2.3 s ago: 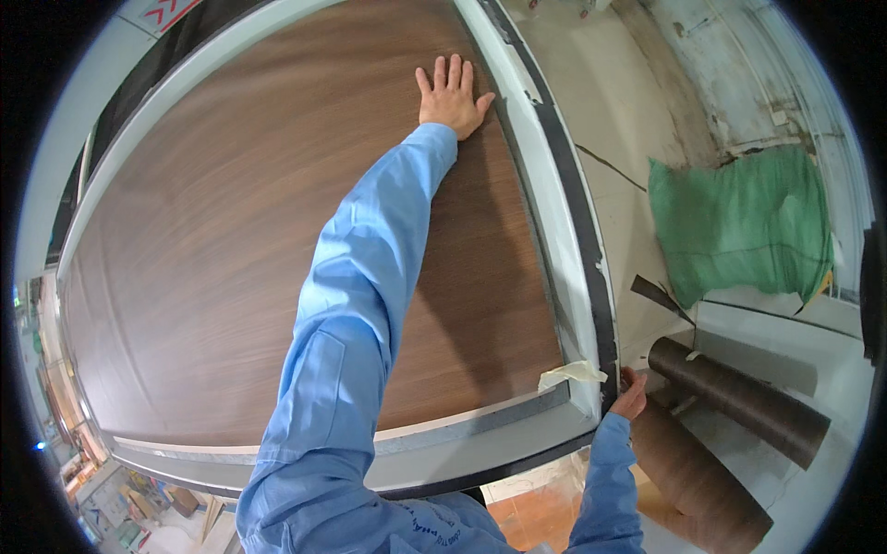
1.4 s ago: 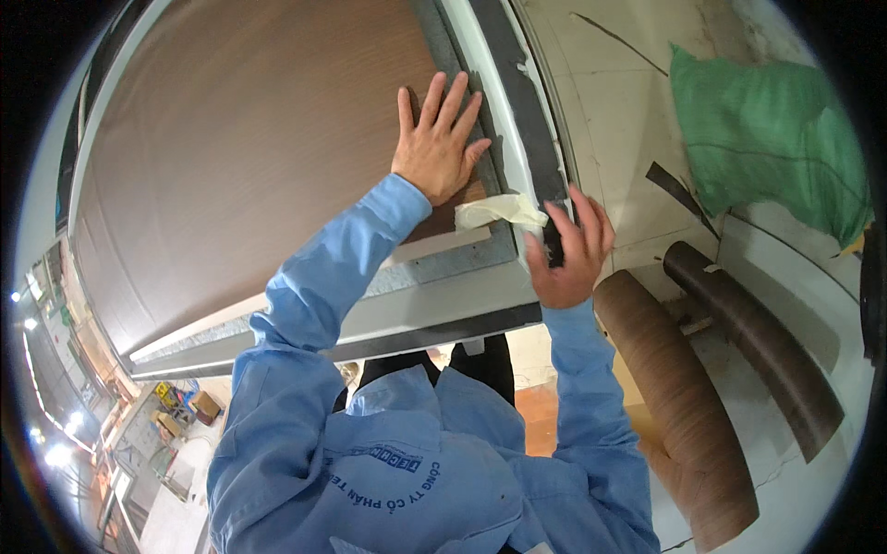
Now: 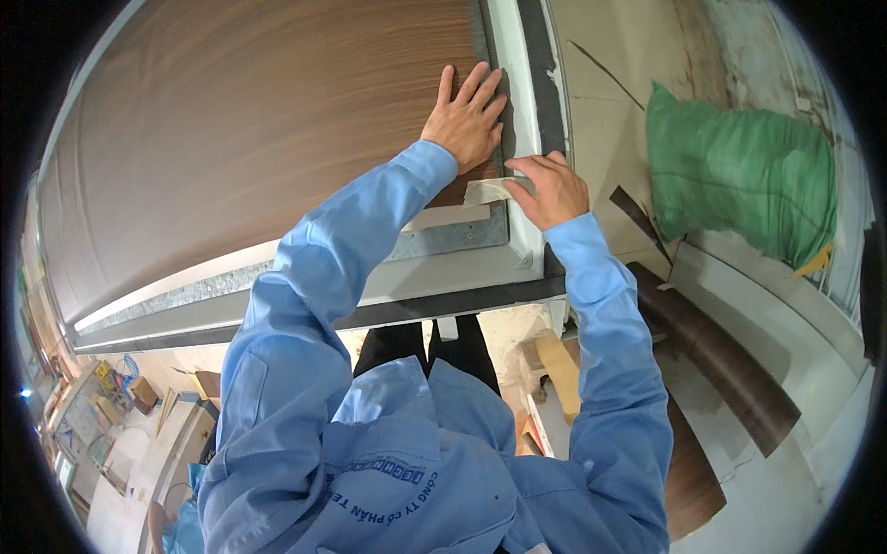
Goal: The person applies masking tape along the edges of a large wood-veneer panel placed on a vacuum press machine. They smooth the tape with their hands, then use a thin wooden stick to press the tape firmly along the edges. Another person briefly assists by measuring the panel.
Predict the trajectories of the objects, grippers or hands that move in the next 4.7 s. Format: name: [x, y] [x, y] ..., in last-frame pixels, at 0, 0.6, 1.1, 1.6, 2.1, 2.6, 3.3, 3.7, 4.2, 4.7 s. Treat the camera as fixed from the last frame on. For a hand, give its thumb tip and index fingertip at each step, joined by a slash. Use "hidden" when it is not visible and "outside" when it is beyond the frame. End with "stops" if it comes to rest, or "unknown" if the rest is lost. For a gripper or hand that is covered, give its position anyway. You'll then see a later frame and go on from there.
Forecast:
left hand: [500, 126]/[503, 95] [500, 124]/[502, 92] [493, 108]/[477, 56] [436, 32]/[408, 19] outside outside/[211, 15] outside outside outside outside
right hand: [510, 182]/[513, 164] [500, 173]/[507, 129] [635, 183]/[632, 177] [708, 112]/[702, 107] outside unknown

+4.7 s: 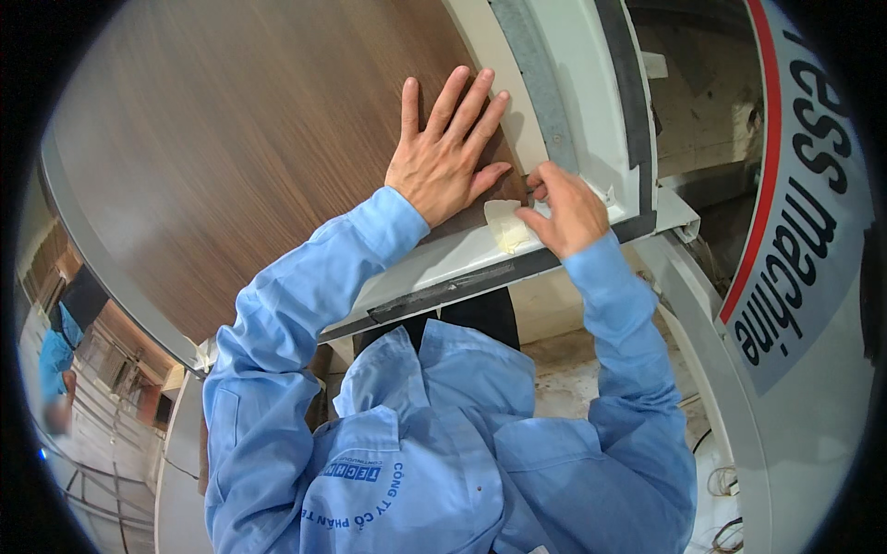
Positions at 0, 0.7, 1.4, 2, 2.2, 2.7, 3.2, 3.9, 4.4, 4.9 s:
right hand: [521, 213]/[533, 196] [517, 261]/[518, 232] [511, 274]/[510, 237] [513, 267]/[511, 231] [556, 220]/[558, 192] [582, 198]/[583, 183] [580, 199]/[579, 189] stops

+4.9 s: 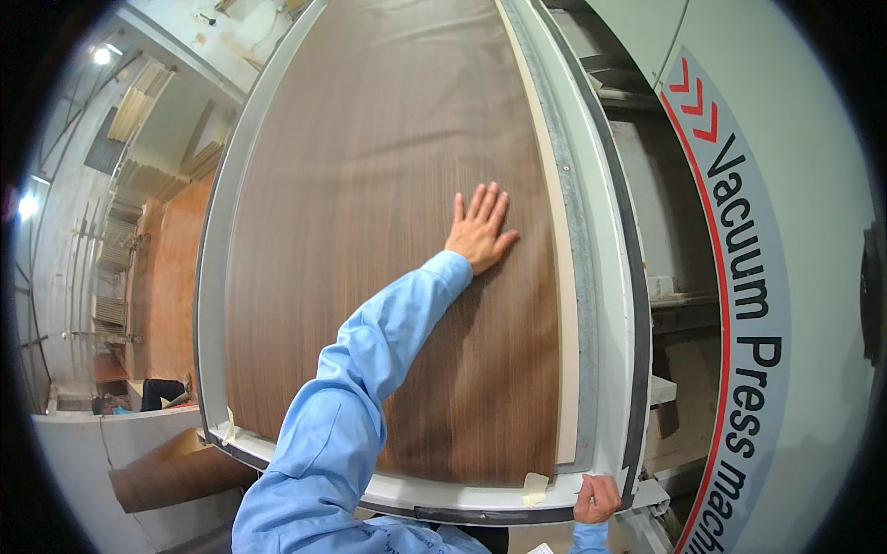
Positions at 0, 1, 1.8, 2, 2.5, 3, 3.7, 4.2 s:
left hand: [514, 233]/[502, 193] [550, 431]/[554, 394] [262, 488]/[257, 482] [240, 448]/[227, 438] [250, 434]/[244, 426] [252, 441]/[245, 429] [246, 444]/[238, 428] [189, 413]/[187, 407]
right hand: [587, 481]/[587, 479] [612, 448]/[611, 449] [298, 482]/[294, 474] [275, 487]/[270, 480] [264, 464]/[254, 447] [269, 459]/[261, 440] [269, 449]/[266, 433] [236, 431]/[231, 418]

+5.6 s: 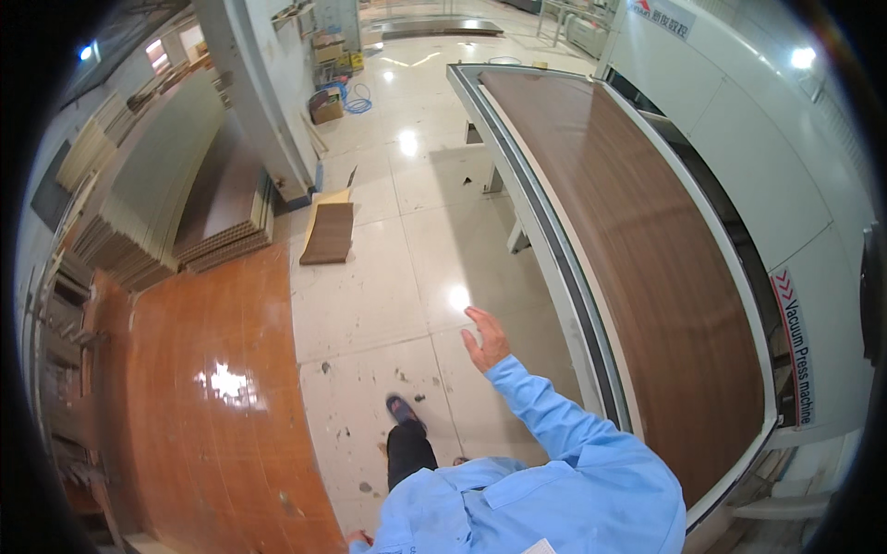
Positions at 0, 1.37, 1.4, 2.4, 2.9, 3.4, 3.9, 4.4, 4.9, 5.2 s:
left hand: [363, 520]/[368, 526] [333, 132]/[333, 134] [335, 122]/[335, 124] [469, 57]/[468, 59] [581, 60]/[585, 61] [592, 85]/[594, 87] [590, 91]/[591, 94] stops
right hand: [467, 337]/[471, 315] [429, 71]/[436, 68] [432, 69]/[440, 67] [531, 47]/[538, 48] [584, 81]/[592, 83] stops

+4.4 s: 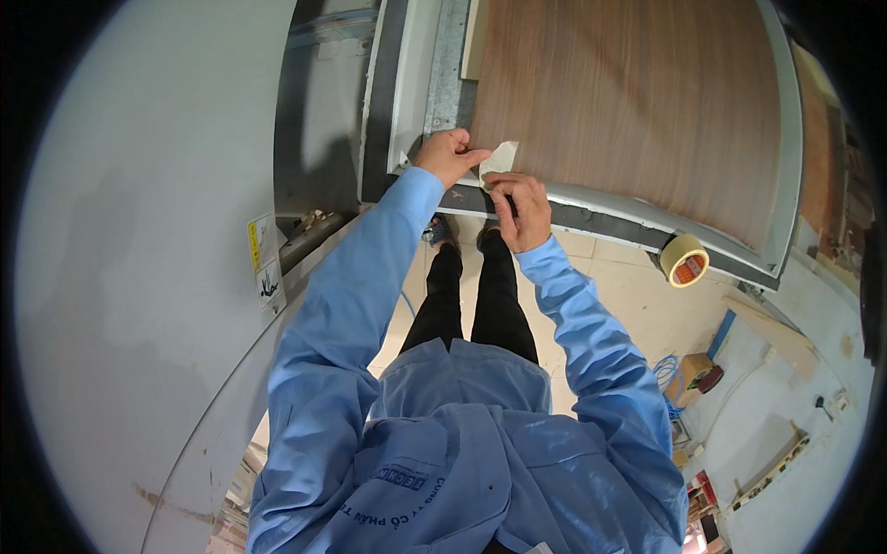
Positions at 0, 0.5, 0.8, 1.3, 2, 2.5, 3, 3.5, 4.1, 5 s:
large brown wood-veneer sheet: [635, 76] [635, 76] [635, 76] [635, 76] [635, 76] [635, 76] [635, 76] [635, 76] [633, 60] [687, 33]
left hand: [486, 154]/[470, 151] [486, 155]/[466, 156] [488, 154]/[469, 158] [491, 149]/[478, 153] [490, 150]/[477, 156] [488, 148]/[477, 154] [485, 148]/[476, 153] [489, 142]/[484, 146] [492, 140]/[485, 146] [489, 94]/[486, 67]
right hand: [496, 194]/[499, 192] [508, 175]/[510, 175] [498, 179]/[504, 173] [488, 192]/[485, 179] [500, 170]/[500, 165] [490, 187]/[489, 180] [489, 187]/[487, 182] [490, 186]/[488, 181] [486, 187]/[486, 175] [516, 144]/[532, 105]

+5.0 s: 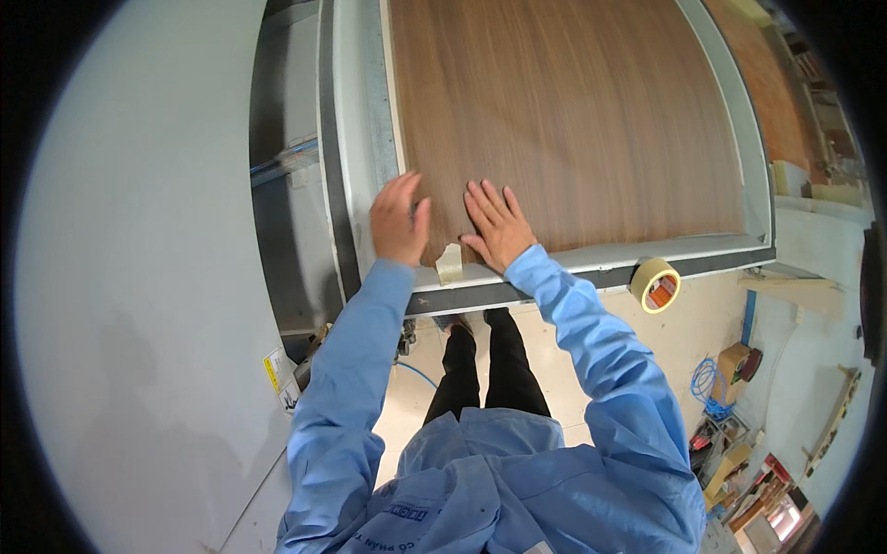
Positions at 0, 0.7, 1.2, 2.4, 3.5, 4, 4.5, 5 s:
large brown wood-veneer sheet: [554, 97] [554, 97] [554, 97] [554, 97] [554, 97] [534, 121] [540, 111] [556, 108]
left hand: [428, 202]/[418, 178] [460, 241]/[452, 205] [420, 241]/[398, 223] [412, 258]/[398, 236] [445, 251]/[437, 244] [447, 246]/[441, 249] [448, 244]/[441, 248] [428, 232]/[414, 219]
right hand: [467, 237]/[470, 196] [466, 136]/[475, 100] [421, 196]/[415, 159] [418, 152]/[429, 108] [453, 292]/[452, 269] [455, 263]/[456, 261] [450, 273]/[451, 267] [445, 280]/[450, 275]

